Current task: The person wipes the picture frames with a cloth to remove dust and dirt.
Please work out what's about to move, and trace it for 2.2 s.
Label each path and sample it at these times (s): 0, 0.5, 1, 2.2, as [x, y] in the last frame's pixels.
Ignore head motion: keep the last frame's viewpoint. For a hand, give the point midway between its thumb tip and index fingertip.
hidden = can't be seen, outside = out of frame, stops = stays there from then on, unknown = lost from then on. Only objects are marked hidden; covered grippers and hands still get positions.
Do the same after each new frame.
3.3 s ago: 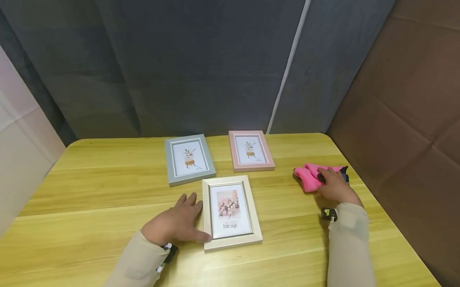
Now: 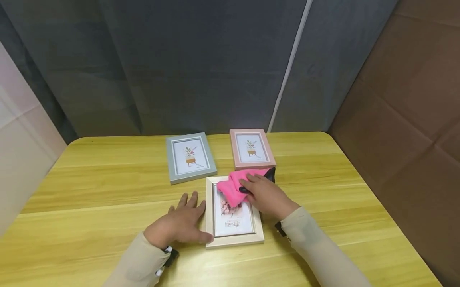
pink and dark gray cloth: [244, 186] [246, 217] [243, 188] [242, 185]
right hand: [233, 189] [237, 222] [232, 190] [232, 187]

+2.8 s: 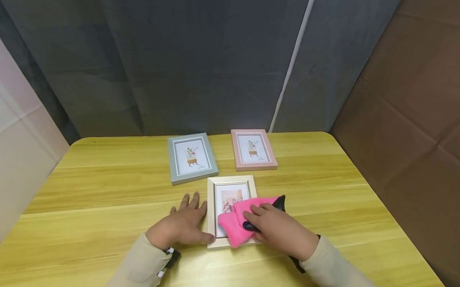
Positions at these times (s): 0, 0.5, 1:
pink and dark gray cloth: [247, 219] [244, 192] [246, 206]
right hand: [238, 223] [234, 194] [235, 209]

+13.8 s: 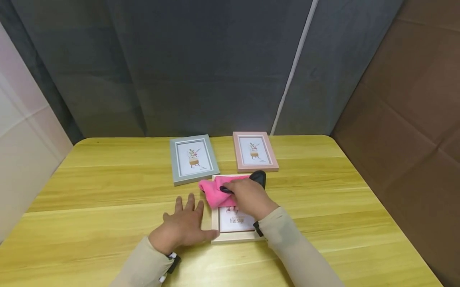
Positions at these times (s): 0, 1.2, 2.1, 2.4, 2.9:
right hand: [216, 191] [215, 191] [214, 192] [214, 201] [219, 199]

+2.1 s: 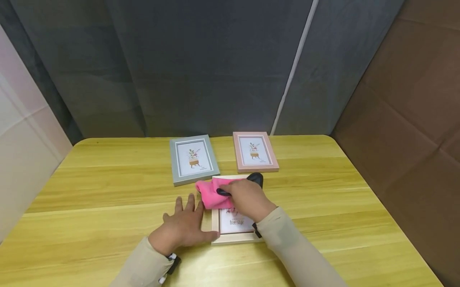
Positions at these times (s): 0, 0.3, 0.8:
right hand: [214, 192] [214, 201] [219, 199]

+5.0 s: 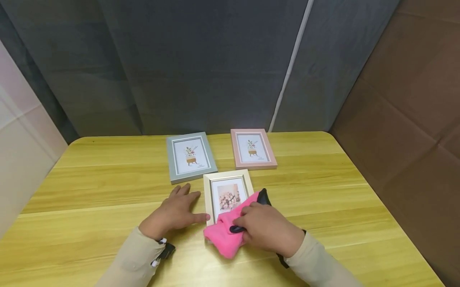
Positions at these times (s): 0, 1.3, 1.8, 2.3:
pink and dark gray cloth: [235, 224] [236, 224] [218, 236] [243, 213]
right hand: [229, 229] [230, 230] [212, 237] [242, 210]

